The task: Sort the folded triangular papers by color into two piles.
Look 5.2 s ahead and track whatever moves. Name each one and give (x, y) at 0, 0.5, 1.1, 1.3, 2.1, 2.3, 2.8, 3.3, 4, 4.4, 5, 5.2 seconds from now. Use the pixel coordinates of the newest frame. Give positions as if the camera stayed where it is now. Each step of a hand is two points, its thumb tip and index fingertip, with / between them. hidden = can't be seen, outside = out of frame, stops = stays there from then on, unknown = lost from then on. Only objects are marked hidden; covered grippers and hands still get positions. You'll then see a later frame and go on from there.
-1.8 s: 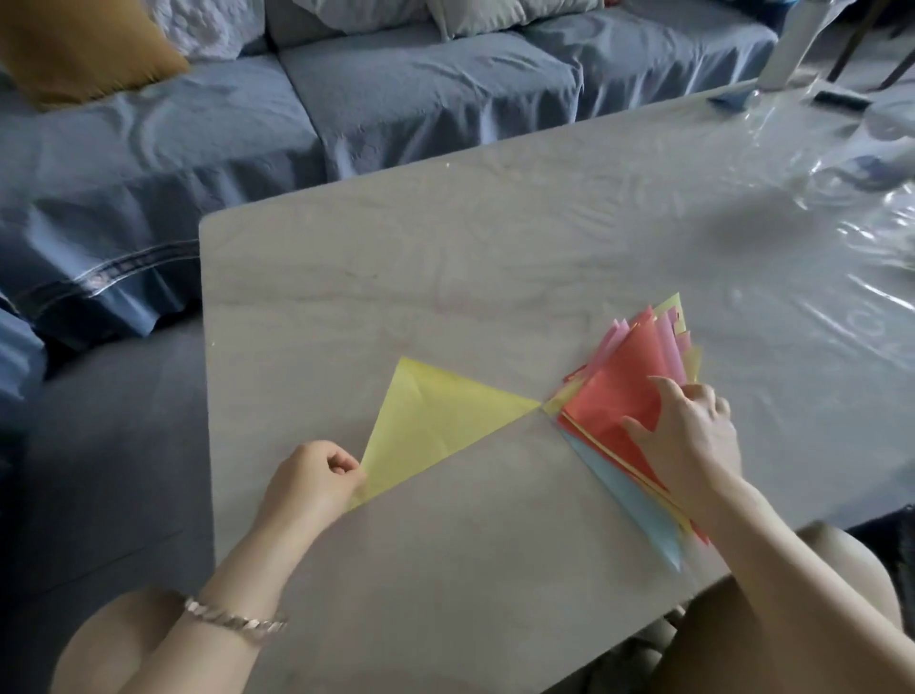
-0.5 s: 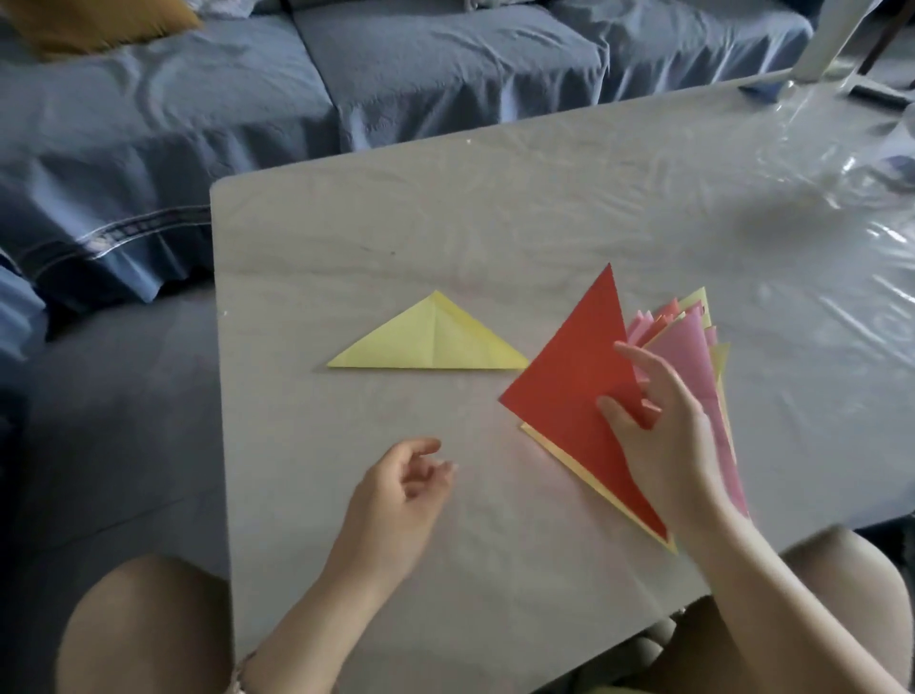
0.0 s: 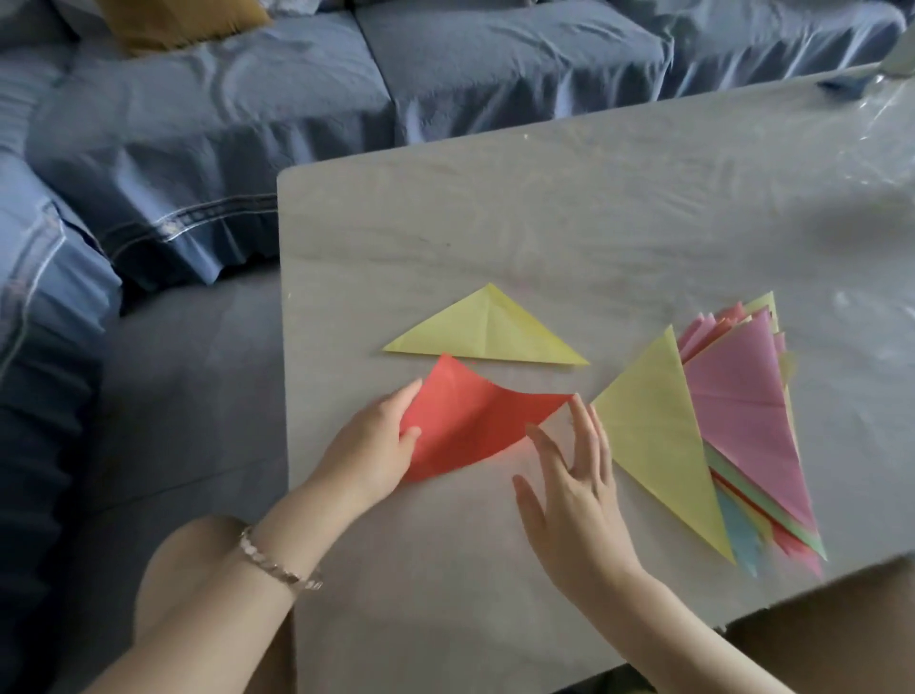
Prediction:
red paper triangle: (466, 418) (457, 413) (461, 417) (463, 418) (430, 396) (443, 361) (462, 280) (450, 310) stops
yellow paper triangle: (661, 434) (661, 434) (661, 434) (661, 434) (653, 418) (638, 417) (607, 439) (531, 405) (498, 405) (500, 409) (499, 405) (494, 399)
pink paper triangle: (746, 403) (746, 403) (746, 403) (746, 403) (746, 403) (746, 403) (746, 403) (746, 403) (746, 403) (746, 403) (733, 385) (730, 384)
left hand: (417, 418)/(416, 367) (457, 501)/(463, 459) (399, 496)/(384, 474) (409, 463)/(373, 430) (397, 465)/(384, 455) (391, 418)/(383, 391) (396, 296)/(416, 275) (492, 441)/(461, 395) (479, 491)/(480, 456) (420, 487)/(412, 426) (451, 432)/(414, 402) (449, 441)/(418, 436)
right hand: (524, 481)/(532, 434) (476, 483)/(474, 454) (579, 453)/(593, 437) (614, 438)/(623, 416) (641, 428)/(679, 362) (656, 430)/(637, 402) (630, 436)/(601, 411) (543, 436)/(550, 394) (509, 487)/(502, 450) (601, 459)/(602, 444) (699, 408)/(735, 379) (692, 413)/(744, 380)

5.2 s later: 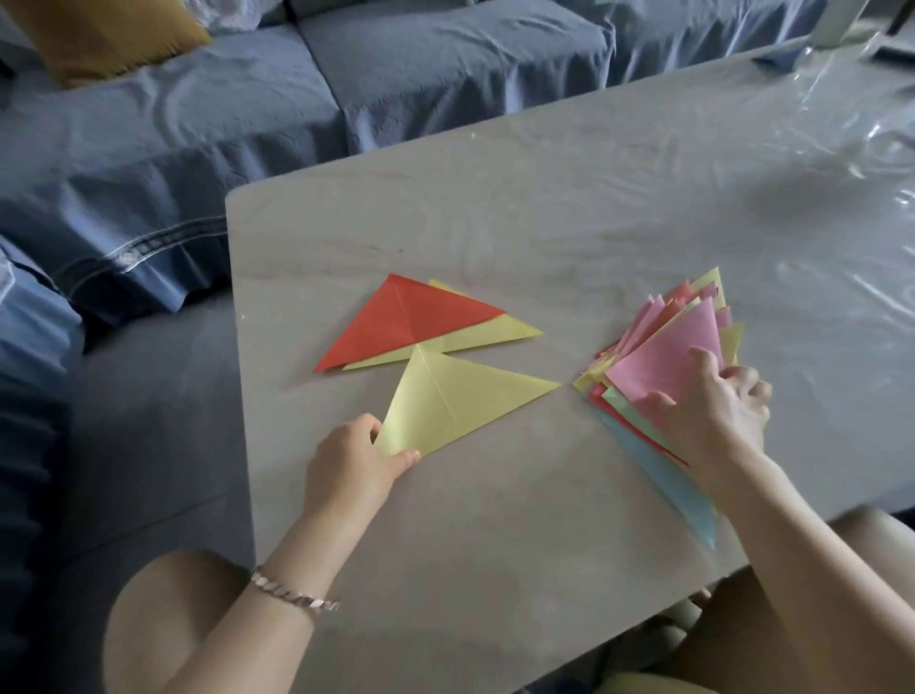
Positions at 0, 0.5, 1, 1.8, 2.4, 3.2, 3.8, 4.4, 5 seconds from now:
yellow paper triangle: (450, 401) (444, 390) (404, 316) (447, 316) stops
pink paper triangle: (672, 362) (649, 381) (505, 437) (433, 401) (424, 401) (432, 398) (392, 300) (375, 319) (375, 319)
green paper triangle: (623, 406) (623, 406) (623, 406) (623, 406) (623, 406) (666, 374) (631, 401) (517, 406) (436, 407)
yellow paper triangle: hidden hidden hidden hidden hidden (612, 377) (569, 388) (605, 397) (605, 397)
left hand: (412, 446)/(380, 445) (389, 434)/(378, 428) (351, 333)/(332, 309) (415, 440)/(423, 416) (362, 481)/(356, 437) (400, 435)/(347, 418) (353, 342)/(345, 329) (482, 432)/(451, 397) (391, 416)/(393, 382)
right hand: (648, 393)/(695, 355) (669, 375)/(656, 349) (532, 446)/(525, 403) (464, 474)/(451, 439) (498, 448)/(515, 429) (640, 400)/(683, 370) (657, 376)/(663, 357) (538, 404)/(539, 393) (534, 437)/(524, 396)

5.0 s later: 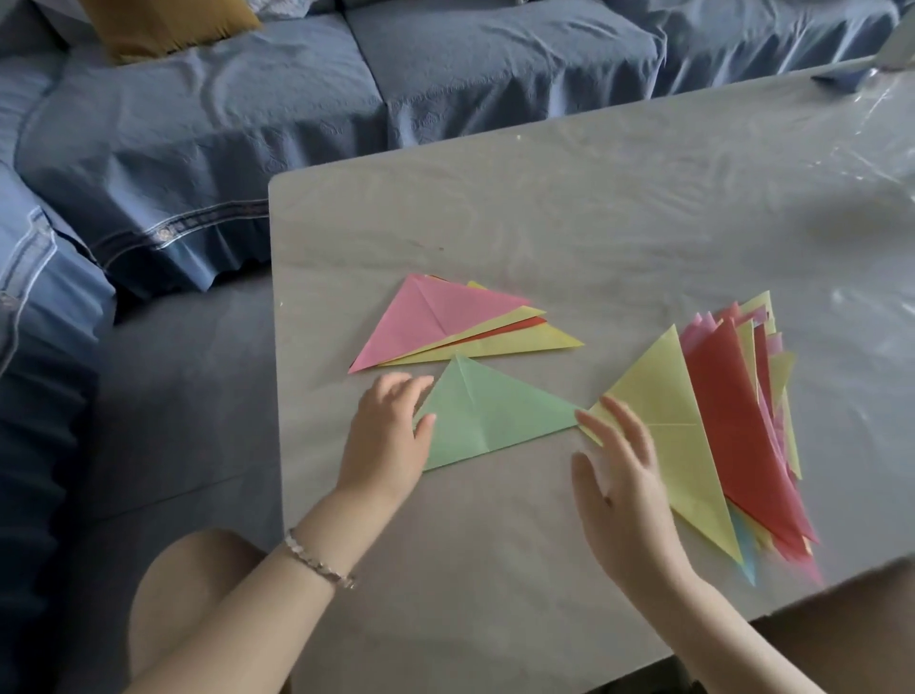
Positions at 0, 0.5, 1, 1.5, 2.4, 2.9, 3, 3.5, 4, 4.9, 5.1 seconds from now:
green paper triangle: (479, 414) (471, 411) (473, 419) (479, 411) (439, 296) (434, 316) stops
yellow paper triangle: (665, 426) (665, 426) (665, 426) (656, 424) (624, 437) (542, 418) (510, 418) (493, 408) (493, 411) (491, 402) (497, 360)
red paper triangle: (738, 422) (738, 422) (738, 422) (738, 422) (738, 422) (738, 422) (738, 422) (738, 422) (738, 422) (716, 410) (698, 447)
left hand: (425, 417)/(428, 383) (479, 489)/(468, 466) (398, 506)/(386, 486) (444, 451)/(397, 413) (397, 321)/(388, 316) (491, 460)/(476, 430) (449, 429)/(454, 401) (465, 480)/(470, 455) (403, 465)/(393, 463) (441, 432)/(417, 423) (425, 390)/(422, 400)
right hand: (573, 452)/(565, 409) (494, 463)/(498, 458) (600, 454)/(608, 434) (639, 438)/(680, 391) (651, 440)/(620, 420) (548, 451)/(550, 401) (571, 456)/(559, 422) (494, 464)/(499, 447) (596, 467)/(605, 448) (672, 437)/(719, 376) (693, 421)/(700, 381)

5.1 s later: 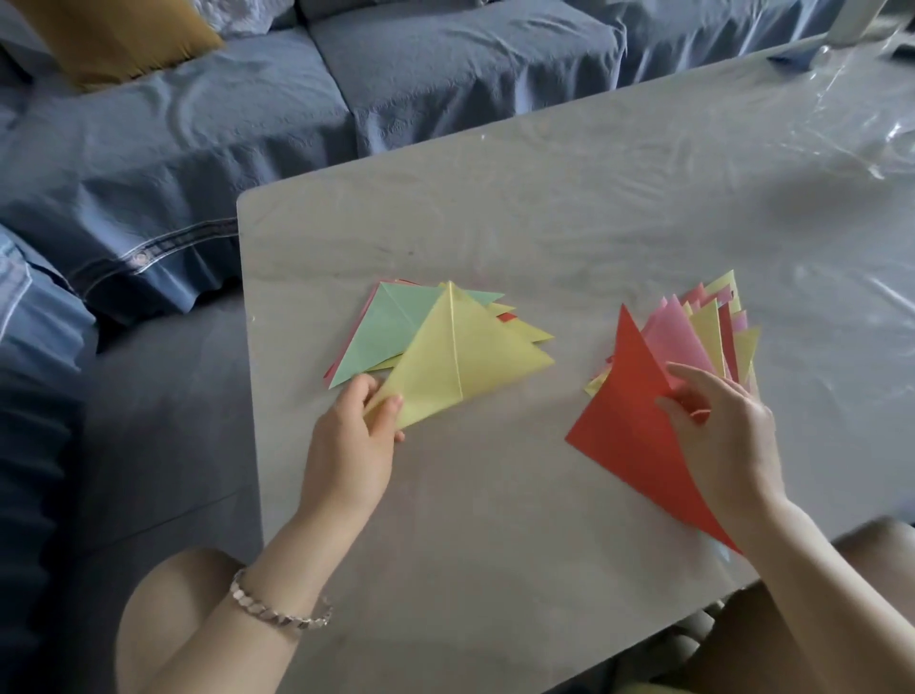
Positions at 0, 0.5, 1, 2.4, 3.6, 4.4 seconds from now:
yellow paper triangle: (457, 358) (413, 322) (405, 338) stops
red paper triangle: (639, 426) (554, 442) (464, 423) (459, 421) (429, 283) (396, 308)
pink paper triangle: (675, 338) (675, 338) (675, 338) (675, 338) (652, 393) (483, 399)
left hand: (394, 392)/(392, 402) (384, 334)/(355, 315) (413, 432)/(418, 397) (423, 436)/(381, 398) (349, 307)/(355, 302) (422, 428)/(419, 393)
right hand: (662, 403)/(667, 364) (590, 429)/(578, 391) (544, 451)/(543, 413) (585, 457)/(582, 454) (660, 386)/(667, 407) (564, 436)/(621, 387)

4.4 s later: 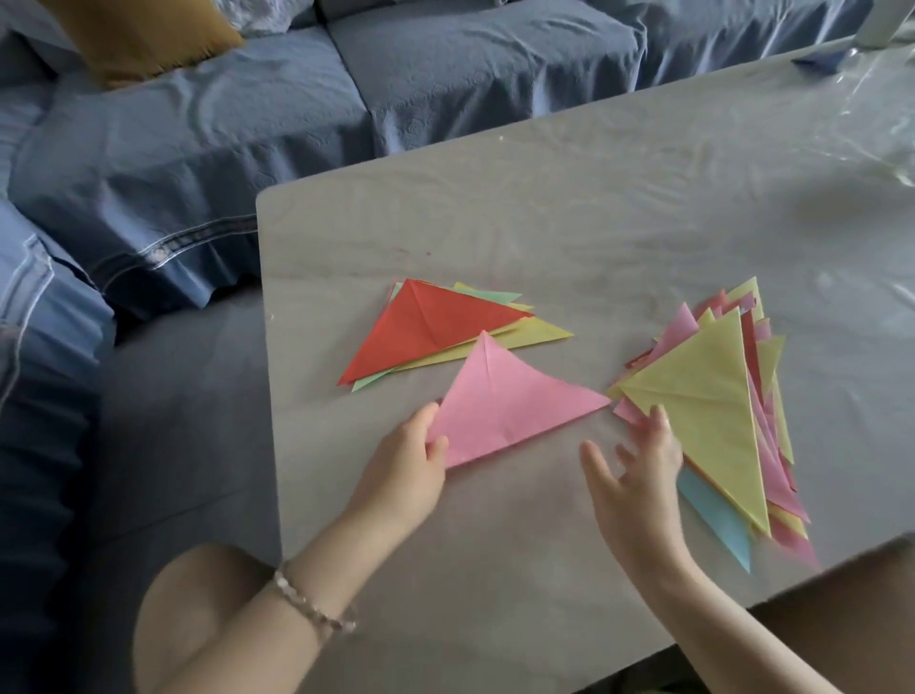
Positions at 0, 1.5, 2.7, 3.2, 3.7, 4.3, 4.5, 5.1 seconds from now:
pink paper triangle: (500, 402) (486, 401) (452, 321) (415, 379) stops
yellow paper triangle: (706, 401) (706, 401) (684, 391) (604, 364) (483, 398) (479, 397) (477, 399) (471, 384)
pink paper triangle: (676, 331) (676, 331) (676, 331) (676, 331) (676, 331) (676, 331) (676, 331) (673, 391)
left hand: (439, 430)/(436, 395) (432, 418)/(404, 412) (396, 331)/(382, 314) (524, 409)/(513, 405) (439, 426)/(423, 377) (425, 459)/(415, 440) (407, 467)/(395, 445) (442, 432)/(402, 405)
right hand: (582, 442)/(640, 394) (593, 449)/(584, 438) (724, 392)/(710, 379) (644, 379)/(632, 349) (553, 471)/(538, 435) (550, 436)/(553, 434) (571, 437)/(575, 438) (647, 421)/(688, 365)

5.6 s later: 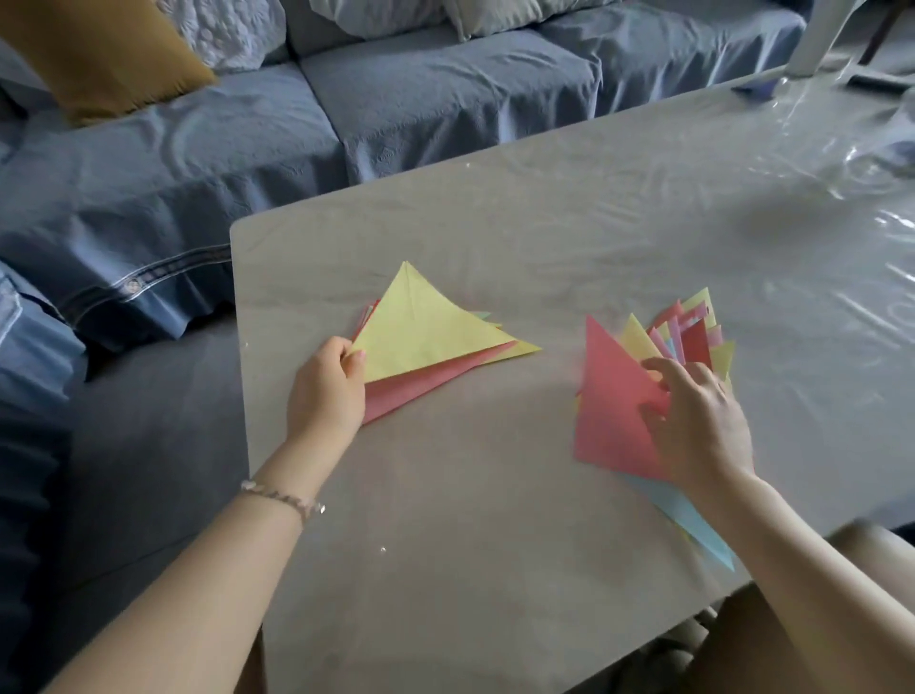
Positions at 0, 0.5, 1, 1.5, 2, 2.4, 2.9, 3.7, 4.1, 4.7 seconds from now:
yellow paper triangle: (417, 329) (406, 345) stops
pink paper triangle: (622, 408) (498, 420) (452, 417) (452, 420) (462, 418) (460, 423) (434, 358) (413, 362) stops
yellow paper triangle: (636, 339) (636, 339) (636, 339) (636, 339) (642, 388) (637, 394) (641, 406) (468, 446) stops
left hand: (354, 347)/(356, 362) (473, 461)/(448, 423) (433, 491)/(451, 461) (400, 495)/(397, 474) (426, 450)/(381, 430) (414, 450)/(395, 461) (414, 374)/(389, 333) (427, 457)/(423, 434) (445, 495)/(447, 484) (389, 507)/(378, 491)
right hand: (647, 409)/(644, 361) (517, 447)/(523, 407) (471, 462)/(471, 457) (545, 443)/(548, 433) (622, 404)/(637, 371) (628, 423)/(671, 379) (671, 396)/(684, 376) (519, 448)/(528, 399) (471, 492)/(466, 482) (570, 509)/(569, 487)

